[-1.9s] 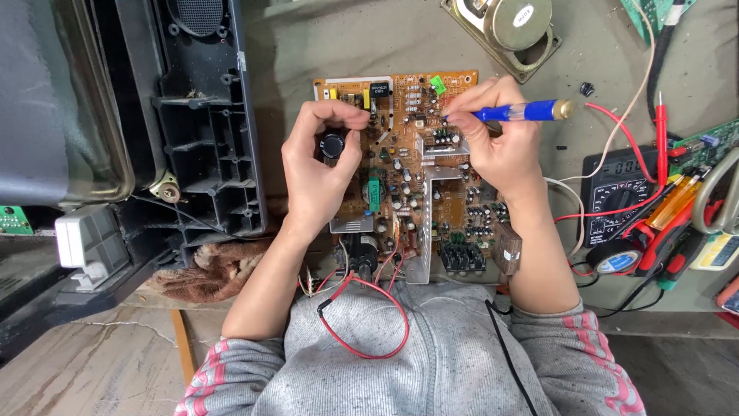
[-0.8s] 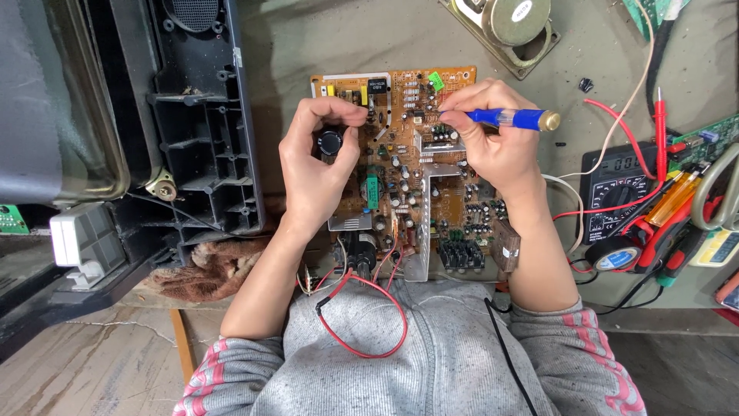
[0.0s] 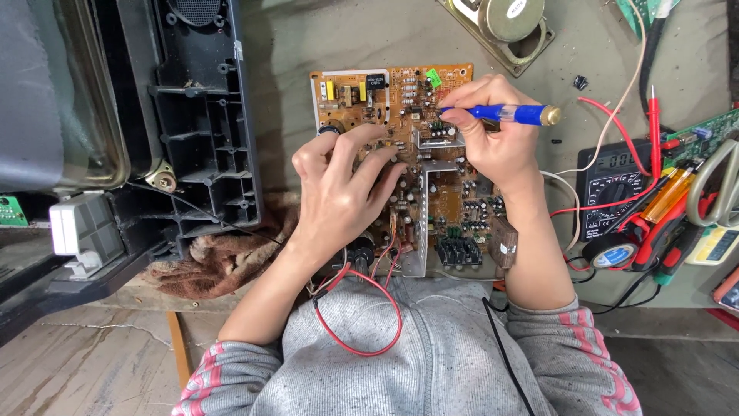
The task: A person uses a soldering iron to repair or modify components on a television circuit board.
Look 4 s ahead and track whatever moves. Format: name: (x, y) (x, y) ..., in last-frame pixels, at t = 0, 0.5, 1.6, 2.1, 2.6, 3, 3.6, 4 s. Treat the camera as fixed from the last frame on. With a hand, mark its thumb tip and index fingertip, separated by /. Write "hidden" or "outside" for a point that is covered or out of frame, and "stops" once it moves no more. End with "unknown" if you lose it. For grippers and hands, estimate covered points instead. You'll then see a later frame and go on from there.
left hand: (401, 158)/(391, 154) (397, 155)/(385, 164) (324, 125)/(350, 125) stops
right hand: (446, 109)/(459, 111) (442, 106)/(456, 109) (438, 106)/(452, 108) (439, 106)/(453, 108) (437, 99)/(456, 110) (438, 102)/(456, 107) (450, 93)/(464, 97) (449, 94)/(461, 97)

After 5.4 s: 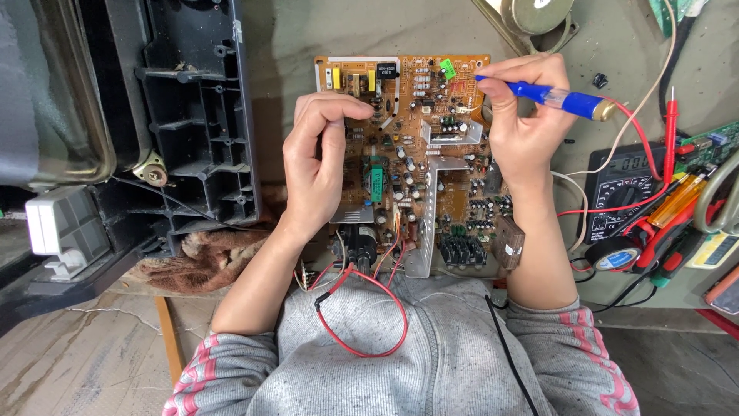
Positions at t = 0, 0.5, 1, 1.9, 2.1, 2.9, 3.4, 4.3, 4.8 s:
blue tester screwdriver with brass cap: (547, 96) (562, 92) (570, 83) (551, 157) (577, 148) (521, 149) (518, 157) stops
left hand: (335, 116)/(366, 117) (336, 117)/(366, 120) (339, 123)/(365, 129) (389, 148)/(414, 154) (386, 146)/(411, 150) (390, 144)/(409, 145) (385, 152)/(404, 156) stops
right hand: (487, 74)/(498, 79) (499, 70)/(513, 78) (507, 65)/(523, 73) (507, 123)/(511, 125) (513, 118)/(518, 120) (460, 121)/(476, 125) (456, 133)/(474, 136) (462, 127)/(473, 131) (453, 133)/(471, 134)

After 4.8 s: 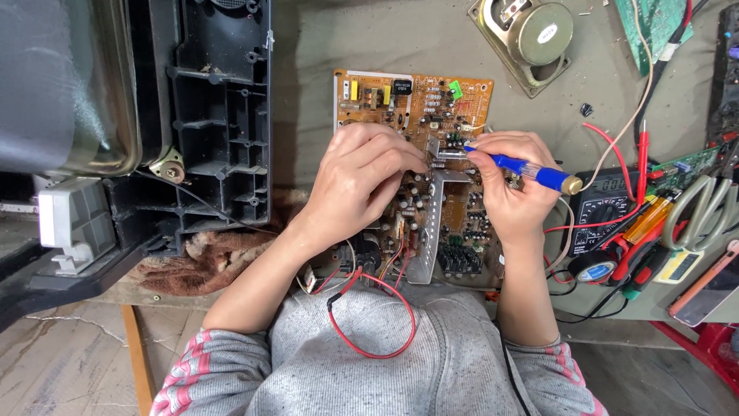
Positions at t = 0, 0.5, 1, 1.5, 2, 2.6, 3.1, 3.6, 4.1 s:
left hand: (402, 162)/(422, 170) (401, 164)/(421, 172) (400, 165)/(420, 173) (401, 164)/(421, 172) (399, 167)/(419, 178) (397, 175)/(417, 187) stops

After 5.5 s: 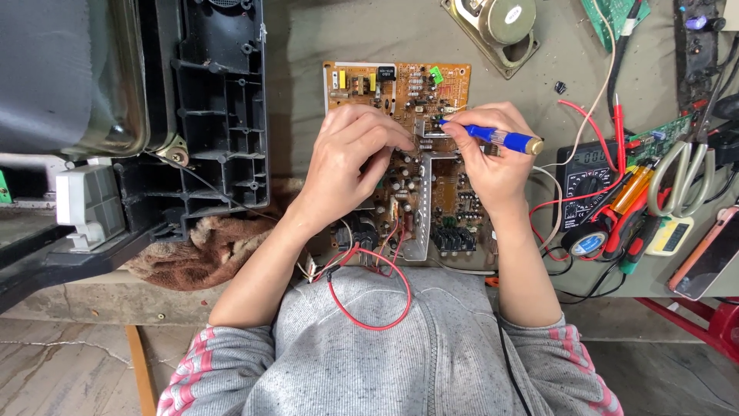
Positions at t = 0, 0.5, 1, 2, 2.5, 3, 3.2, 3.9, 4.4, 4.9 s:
blue tester screwdriver with brass cap: (493, 135) (491, 136) (500, 135) (510, 129) (501, 134) (504, 132) (505, 132) (506, 131) (507, 131) (499, 131)
right hand: (450, 118)/(456, 122) (450, 120)/(456, 122) (454, 117)/(460, 119) (464, 117)/(469, 121) (452, 120)/(460, 126) (460, 117)/(465, 121) (457, 118)/(463, 122) (464, 115)/(467, 122) (465, 116)/(471, 126) (454, 113)/(464, 125)

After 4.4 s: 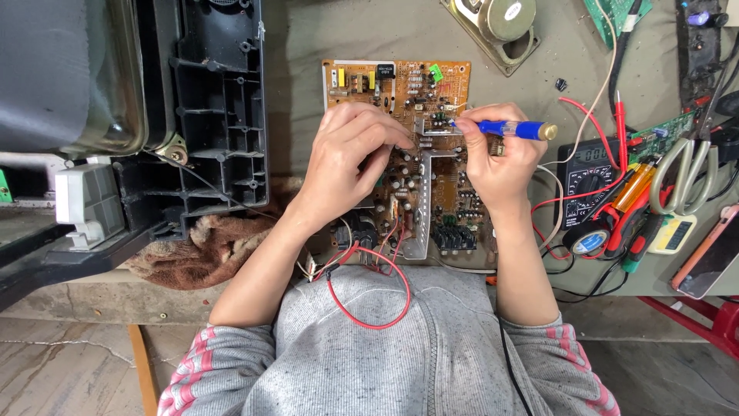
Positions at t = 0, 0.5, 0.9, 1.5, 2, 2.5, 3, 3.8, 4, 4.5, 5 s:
blue tester screwdriver with brass cap: (506, 128) (498, 129) (498, 131) (500, 130) (503, 130) (493, 136) (544, 175) (423, 177) (406, 172) stops
right hand: (463, 113)/(470, 123) (453, 110)/(463, 123) (458, 111)/(464, 124) (458, 111)/(465, 121) (455, 114)/(462, 121) (453, 117)/(460, 120) (490, 147)/(498, 147) (412, 169)/(411, 154) (399, 168)/(392, 152) (398, 162)/(390, 148) (398, 159)/(391, 148)

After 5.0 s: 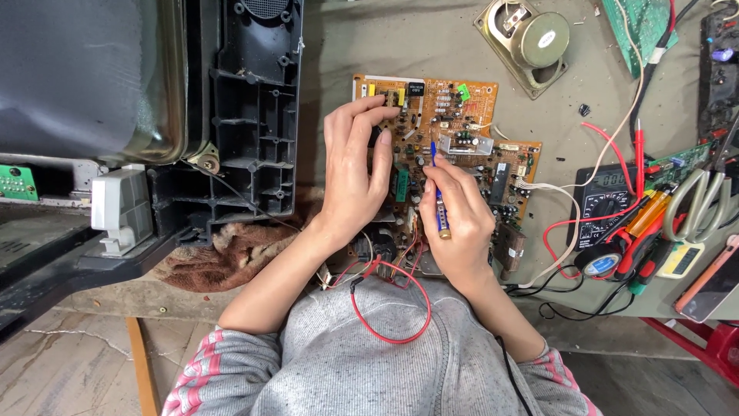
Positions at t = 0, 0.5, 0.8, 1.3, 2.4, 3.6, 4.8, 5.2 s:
blue tester screwdriver with brass cap: (439, 191) (442, 191) (440, 193) (429, 197) (419, 194) (434, 195) (422, 189) (423, 188)
left hand: (385, 133)/(396, 112) (388, 134)/(399, 117) (389, 135)/(399, 116) (371, 134)/(382, 115) (376, 136)/(387, 128) (380, 142)/(380, 124) (364, 165)/(369, 123) (365, 166)/(370, 124)
right hand: (432, 181)/(425, 169) (436, 181)/(426, 170) (434, 183)/(427, 171) (420, 194)/(418, 170) (410, 191)/(402, 165) (425, 193)/(420, 166) (414, 185)/(407, 157) (416, 185)/(408, 156)

